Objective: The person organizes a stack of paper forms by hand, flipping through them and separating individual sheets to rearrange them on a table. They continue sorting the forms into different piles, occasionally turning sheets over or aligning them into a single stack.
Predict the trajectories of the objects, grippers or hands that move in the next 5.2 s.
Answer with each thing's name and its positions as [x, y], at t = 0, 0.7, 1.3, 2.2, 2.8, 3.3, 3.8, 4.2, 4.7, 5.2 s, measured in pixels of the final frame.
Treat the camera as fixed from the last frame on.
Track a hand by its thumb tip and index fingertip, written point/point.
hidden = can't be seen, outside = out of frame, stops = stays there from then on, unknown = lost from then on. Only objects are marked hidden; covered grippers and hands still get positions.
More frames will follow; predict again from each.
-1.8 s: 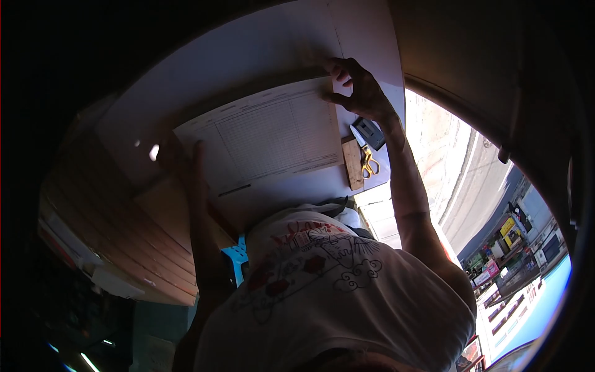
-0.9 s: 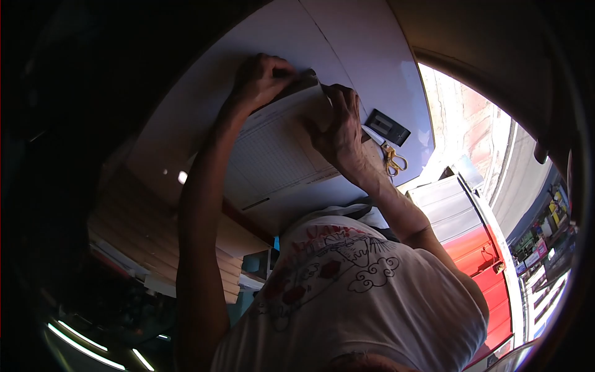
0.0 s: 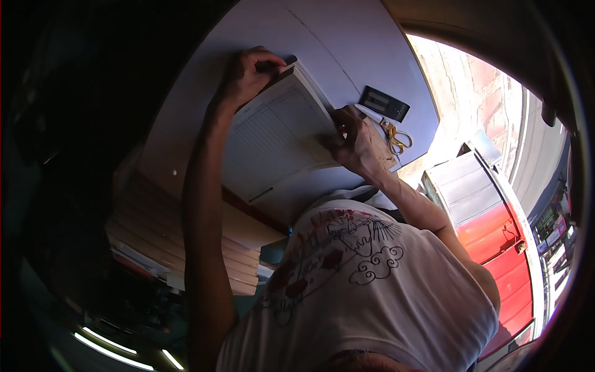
thick stack of printed forms: [277, 138] [274, 127] [274, 127] [274, 127] [274, 123] [272, 128] [272, 128] [271, 126] [271, 124] [272, 132]
thin sheaf of printed forms: [277, 132] [275, 312] [503, 256] [461, 223] [473, 217] [462, 202] [358, 168] [266, 158] hidden hidden
left hand: [278, 69]/[282, 63] [291, 193]/[281, 183] [263, 104]/[243, 83] [255, 98]/[249, 88] [249, 93]/[248, 93] [270, 125]/[242, 112] [267, 196]/[247, 188] [269, 196]/[252, 191] [221, 192]/[226, 179] [223, 179]/[223, 167]
right hand: [324, 140]/[330, 112] [360, 344]/[344, 337] [518, 294]/[533, 275] [498, 265]/[535, 247] [510, 264]/[525, 232] [500, 240]/[524, 229] [474, 230]/[456, 145] [327, 153]/[317, 127] [321, 130]/[326, 106] [319, 143]/[310, 136]

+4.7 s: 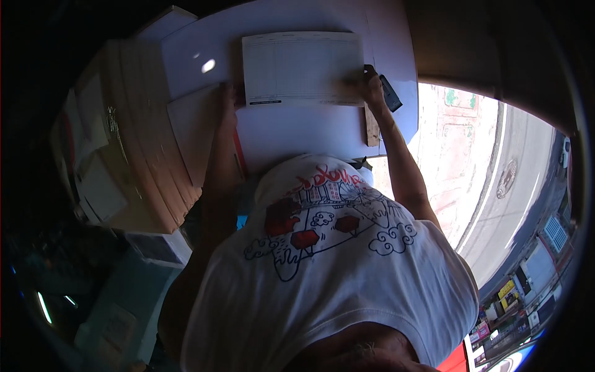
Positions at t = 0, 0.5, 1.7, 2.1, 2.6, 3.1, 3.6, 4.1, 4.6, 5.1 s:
thick stack of printed forms: [302, 71] [304, 71] [306, 71] [304, 59] [298, 49] [298, 42] [300, 50] [300, 49] [294, 54] [292, 52]
left hand: [234, 84]/[241, 83] [261, 61]/[252, 67] [273, 63]/[264, 67] [264, 53]/[259, 57] [251, 77]/[247, 65] [250, 66]/[241, 54] [253, 72]/[248, 65] [255, 74]/[247, 65] [241, 33]/[235, 25] [271, 95]/[277, 103]
right hand: [351, 74]/[357, 68] [353, 71]/[349, 65] [333, 66]/[339, 53] [345, 42]/[345, 43] [350, 64]/[362, 38] [346, 49]/[359, 28] [346, 67]/[355, 38] [351, 67]/[360, 40] [367, 44]/[348, 33] [344, 66]/[333, 62]

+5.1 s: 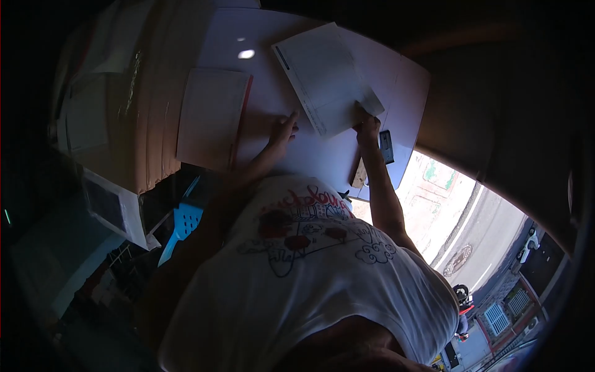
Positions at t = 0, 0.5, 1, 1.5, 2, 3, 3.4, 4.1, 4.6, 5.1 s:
thick stack of printed forms: [324, 80] [320, 95] [303, 101] [314, 107] [319, 97] [332, 61] [331, 61] [327, 79] [355, 85] [345, 85]
left hand: [294, 107]/[292, 116] [302, 127]/[298, 120] [294, 89]/[291, 81] [306, 81]/[303, 82] [302, 73]/[294, 66] [297, 74]/[283, 45] [302, 73]/[298, 59] [296, 97]/[279, 60] [357, 103]/[363, 70] [329, 71]/[320, 36]
right hand: [366, 110]/[357, 104] [357, 129]/[345, 121] [323, 127]/[345, 106] [335, 92]/[334, 80] [342, 82]/[350, 73] [354, 81]/[384, 59] [345, 85]/[366, 65] [340, 102]/[357, 76] [344, 103]/[363, 80] [388, 108]/[388, 89]

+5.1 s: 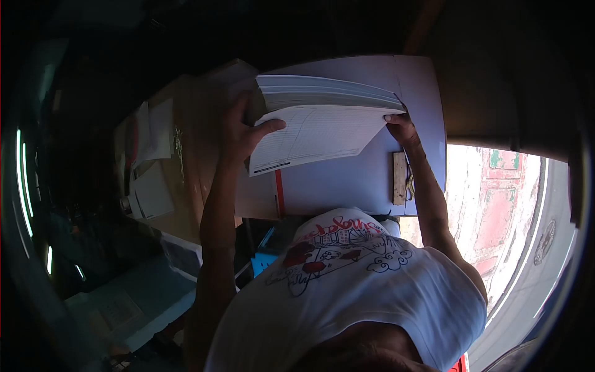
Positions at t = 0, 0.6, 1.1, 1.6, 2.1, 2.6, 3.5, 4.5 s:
thick stack of printed forms: [321, 121] [333, 95] [339, 103] [327, 132] [320, 160] [320, 161] [301, 176] [299, 178]
left hand: [285, 123]/[270, 97] [296, 113]/[291, 102] [304, 123]/[300, 114] [295, 145]/[292, 139] [304, 185]/[302, 185] [308, 189]/[305, 189] [292, 211]/[274, 214] [282, 199]/[272, 186]
right hand: [381, 118]/[378, 99] [373, 100]/[381, 89] [374, 108]/[376, 99] [356, 116]/[359, 103] [321, 133]/[322, 121] [319, 132]/[318, 118] [301, 145]/[294, 131] [305, 171]/[311, 150]

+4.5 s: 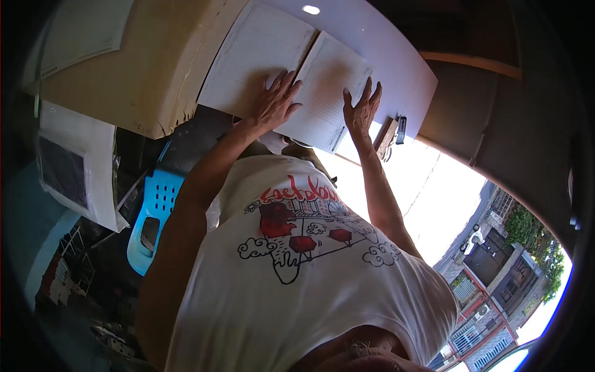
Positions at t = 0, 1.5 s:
left hand: [300, 105]/[298, 83] [266, 132]/[281, 109]
right hand: [344, 90]/[370, 78] [337, 108]/[358, 95]

